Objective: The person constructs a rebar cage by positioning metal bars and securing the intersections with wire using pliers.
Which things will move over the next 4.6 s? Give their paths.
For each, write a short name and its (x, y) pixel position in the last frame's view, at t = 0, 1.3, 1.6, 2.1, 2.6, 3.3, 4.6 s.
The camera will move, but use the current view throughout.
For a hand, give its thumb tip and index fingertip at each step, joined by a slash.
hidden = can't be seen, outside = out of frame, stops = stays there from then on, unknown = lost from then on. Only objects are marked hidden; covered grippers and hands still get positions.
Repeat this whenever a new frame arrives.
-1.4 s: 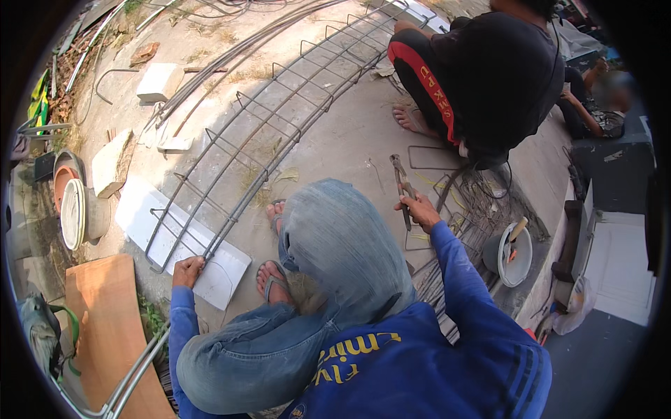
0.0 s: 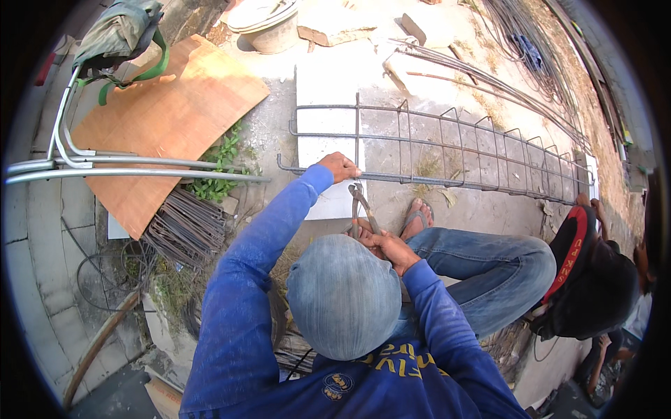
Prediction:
metal pincer pliers: (362, 211) (373, 203) (374, 209) (386, 204) (378, 203) (396, 207) (394, 216)
long rebar cage: (451, 152) (460, 148) (458, 151) (458, 152) (460, 151) (487, 157) (477, 157)
thin tie wire: hidden (338, 191) (338, 196) (349, 194) (373, 186) (384, 186) (384, 188)
left hand: (360, 174)/(356, 172) (368, 171)/(361, 170) (366, 174)/(359, 171) (372, 172)/(363, 174) (373, 170)/(362, 175) (382, 175)/(372, 174) (389, 174)/(379, 176)
right hand: (366, 238)/(357, 224) (370, 218)/(365, 212) (376, 217)/(371, 214) (384, 224)/(404, 224) (381, 217)/(380, 221) (392, 231)/(408, 232) (395, 227)/(380, 244)

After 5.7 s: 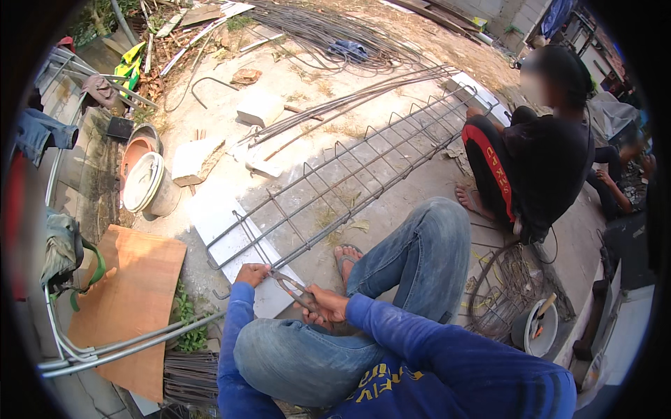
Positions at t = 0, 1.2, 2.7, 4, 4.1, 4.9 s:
metal pincer pliers: (296, 291) (314, 274) (240, 343) hidden hidden hidden
long rebar cage: (351, 178) (348, 185) (517, 173) (517, 173) (517, 173) (391, 137)
thin tie wire: (272, 275) (249, 290) outside (337, 259) (353, 191) (432, 206)
left hand: (269, 265)/(267, 271) (252, 285)/(244, 278) (253, 350)/(246, 333) (325, 271)/(326, 254) (334, 213)/(344, 193) (390, 165)/(381, 174)
right hand: (303, 290)/(298, 307) (328, 296)/(326, 274) (364, 25)/(345, 30) (381, 255)/(360, 235) (383, 194)/(377, 185) (434, 209)/(431, 212)

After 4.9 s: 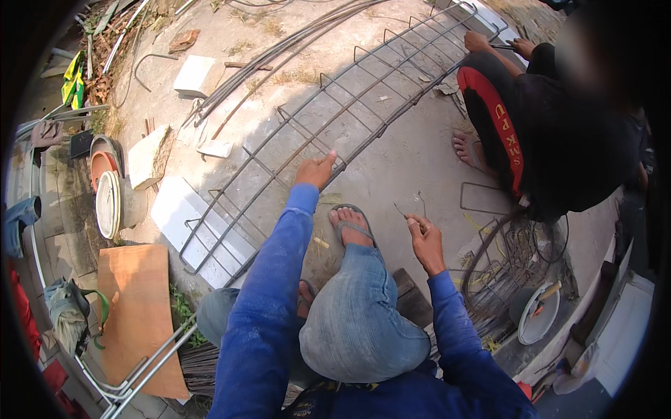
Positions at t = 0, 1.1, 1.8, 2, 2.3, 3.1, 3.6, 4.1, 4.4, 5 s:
long rebar cage: (327, 117) (350, 105) (331, 102) (329, 103) (331, 106) (352, 79) (338, 86) (308, 113) (327, 108) (353, 82)
thin tie wire: (409, 215) (390, 180) (327, 147) (323, 149) (328, 155) (344, 151) (339, 163) (329, 164) (342, 158) (355, 151)
left hand: (337, 157)/(329, 167) (351, 150)/(348, 159) (340, 156)/(337, 162) (339, 158)/(335, 164) (339, 160)/(337, 166) (340, 148)/(340, 157) (337, 153)/(337, 157) (325, 158)/(325, 166) (339, 153)/(338, 162) (345, 145)/(342, 155)
right hand: (411, 224)/(408, 223) (396, 181)/(393, 181) (324, 137)/(325, 137) (323, 150)/(325, 143) (333, 156)/(338, 144) (352, 146)/(354, 150) (342, 157)/(343, 167) (328, 161)/(332, 168) (342, 163)/(347, 161) (365, 152)/(366, 149)

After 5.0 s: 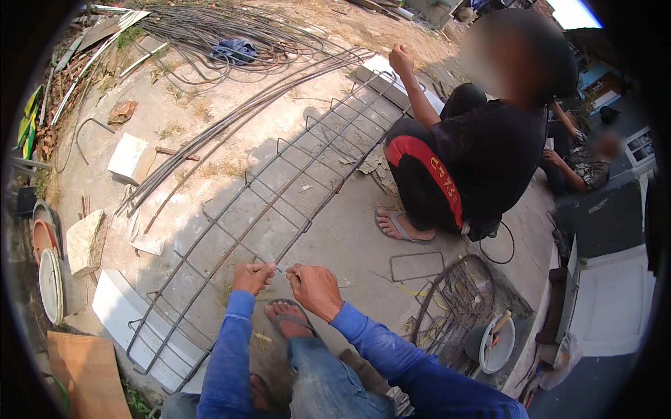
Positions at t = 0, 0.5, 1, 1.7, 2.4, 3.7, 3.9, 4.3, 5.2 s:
long rebar cage: (275, 201) (260, 216) (281, 212) (252, 226) (237, 232) (238, 237) (246, 223) (234, 252) (245, 208)
thin tie wire: (282, 271) (270, 287) (283, 282) (266, 291) (223, 293) (289, 299) (288, 296) (295, 327) hidden
left hand: (272, 264)/(270, 272) (274, 266)/(264, 271) (282, 267)/(273, 276) (268, 269)/(261, 274) (255, 285)/(249, 287) (257, 278)/(256, 287) (261, 271)/(260, 278) (255, 297)/(248, 297) outside
right hand: (292, 276)/(293, 270) (278, 307)/(269, 285) (285, 300)/(279, 272) (266, 308)/(265, 296) (221, 279)/(224, 275) (261, 282)/(266, 286) (267, 277)/(270, 277) (298, 318)/(314, 288) outside

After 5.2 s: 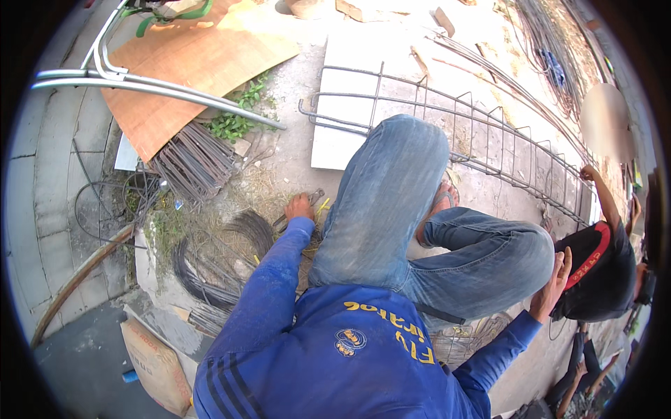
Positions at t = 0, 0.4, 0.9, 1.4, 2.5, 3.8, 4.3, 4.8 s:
metal pincer pliers: (300, 208) (294, 184) (614, 143) (563, 193) (532, 181) (526, 177) stops
long rebar cage: (456, 131) (456, 131) (456, 131) (541, 138) (523, 137) (518, 134) (513, 131) (511, 134)
thin tie wire: hidden hidden hidden (545, 178) (521, 175) (517, 179) (517, 161) (524, 183)
left hand: (311, 208)/(305, 198) (306, 186)/(288, 171) (625, 157)/(625, 145) (541, 147)/(526, 143) (522, 157)/(508, 162) (521, 157)/(506, 161) (517, 154)/(503, 160) (515, 158)/(501, 163)
right hand: (561, 255)/(565, 247) (587, 276)/(587, 270) (603, 169)/(597, 146) (557, 197)/(553, 193) (532, 201)/(539, 178) (533, 197)/(534, 178) (523, 187)/(524, 184) (528, 179)/(526, 189)

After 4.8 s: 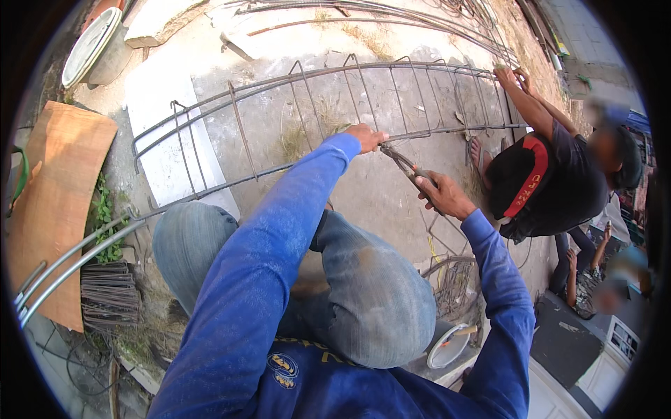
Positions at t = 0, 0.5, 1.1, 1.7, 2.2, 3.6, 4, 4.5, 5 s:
metal pincer pliers: (407, 169) (408, 171) (411, 171) (425, 179) (426, 188) (387, 289) hidden hidden hidden
long rebar cage: (372, 100) (370, 96) (383, 91) (408, 90) (410, 89) (316, 201) (276, 231) (105, 213) (233, 111)
thin tie wire: (414, 183) (410, 188) (463, 212) (420, 154) (409, 153) hidden hidden (122, 205) (194, 148)
left hand: (390, 137)/(372, 150) (391, 132)/(374, 147) (397, 130)/(376, 144) (410, 130)/(391, 142) (418, 139)/(395, 141) (314, 248)/(314, 239) (349, 256)/(353, 236) (109, 224)/(134, 203) (109, 162)/(114, 168)
right hand: (417, 179)/(421, 185) (418, 193)/(427, 181) (418, 203)/(430, 184) (426, 199)/(419, 207) (440, 206)/(421, 216) (395, 333)/(395, 323) (403, 325)/(425, 289) (66, 163)/(95, 173) (186, 156)/(196, 152)

